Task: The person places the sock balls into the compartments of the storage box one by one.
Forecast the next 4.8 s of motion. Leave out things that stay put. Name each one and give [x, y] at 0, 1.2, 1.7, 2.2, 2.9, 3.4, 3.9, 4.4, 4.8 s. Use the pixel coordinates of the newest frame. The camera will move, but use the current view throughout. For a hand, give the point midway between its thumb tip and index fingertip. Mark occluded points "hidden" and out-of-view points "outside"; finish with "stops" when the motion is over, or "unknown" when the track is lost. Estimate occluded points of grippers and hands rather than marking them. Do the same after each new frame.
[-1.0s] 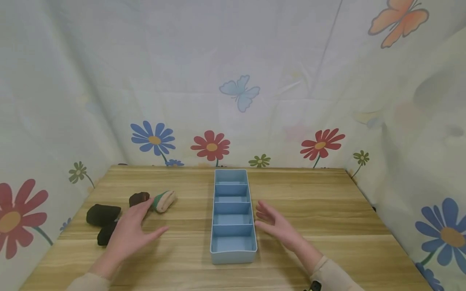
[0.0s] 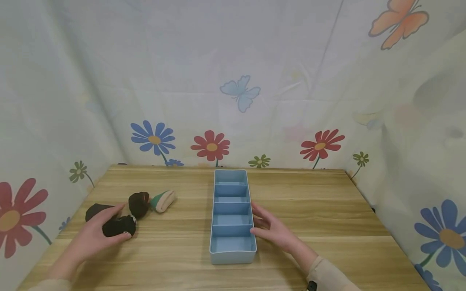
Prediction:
black sock ball with white logo: [118, 229] [118, 230] [118, 230] [118, 230] [123, 226] [130, 223] [143, 218] [158, 213] [172, 209]
left hand: [127, 216] [121, 225] [121, 227] [120, 225] [124, 223] [132, 219] [144, 213] [158, 209] [171, 204]

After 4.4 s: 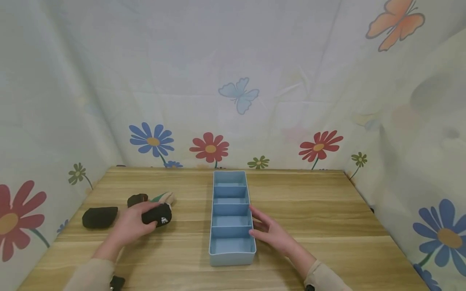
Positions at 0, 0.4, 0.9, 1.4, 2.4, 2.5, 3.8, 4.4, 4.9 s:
black sock ball with white logo: [157, 215] [171, 211] [185, 205] [198, 195] [222, 176] [223, 176] [231, 180] stops
left hand: [157, 210] [170, 206] [183, 201] [196, 192] [219, 172] [220, 173] [229, 172] [226, 173] [223, 174]

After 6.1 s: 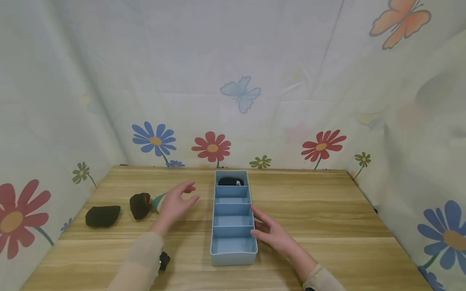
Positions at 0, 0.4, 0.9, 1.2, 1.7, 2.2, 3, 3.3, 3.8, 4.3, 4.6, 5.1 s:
left hand: [194, 188] [181, 191] [155, 188] [140, 187] [119, 189] [112, 195] [109, 206] stops

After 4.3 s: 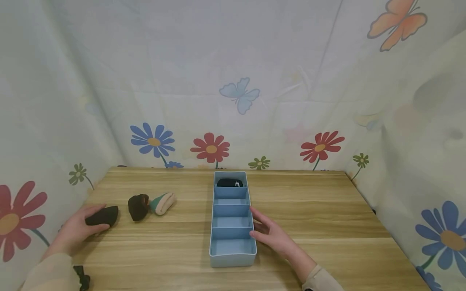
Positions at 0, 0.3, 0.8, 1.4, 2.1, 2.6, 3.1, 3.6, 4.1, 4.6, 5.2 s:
plain dark green-black sock ball: [102, 216] [103, 215] [103, 214] [112, 205] [128, 198] [143, 198] [160, 197] [177, 194] [194, 193] [211, 192] [225, 191]
left hand: [107, 213] [108, 211] [107, 209] [115, 200] [130, 194] [145, 193] [161, 192] [177, 191] [194, 189] [210, 188] [222, 188]

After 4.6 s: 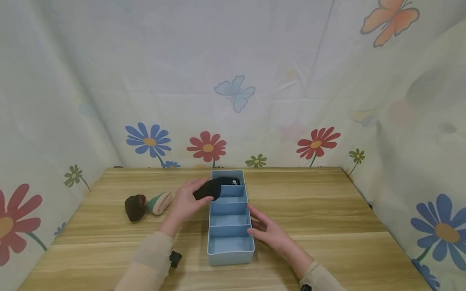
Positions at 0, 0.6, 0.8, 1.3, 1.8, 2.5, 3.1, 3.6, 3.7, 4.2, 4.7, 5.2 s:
plain dark green-black sock ball: [208, 191] [221, 189] [224, 189] [228, 189] [229, 191] [231, 194] [225, 198] stops
left hand: [207, 187] [219, 187] [221, 187] [225, 187] [227, 188] [229, 190] [223, 189] [216, 186] [215, 185] [202, 183] [184, 182] [163, 182]

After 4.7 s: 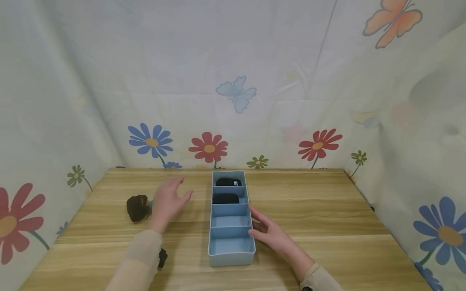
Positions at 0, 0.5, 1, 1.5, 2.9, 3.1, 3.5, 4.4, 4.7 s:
dark brown sock ball: [137, 208] [137, 208] [137, 208] [137, 208] [139, 204] [139, 203] [138, 203] [136, 198] [139, 196]
left hand: [185, 182] [165, 182] [148, 183] [140, 188] [137, 198] [138, 198] [136, 198] [132, 193] [135, 191]

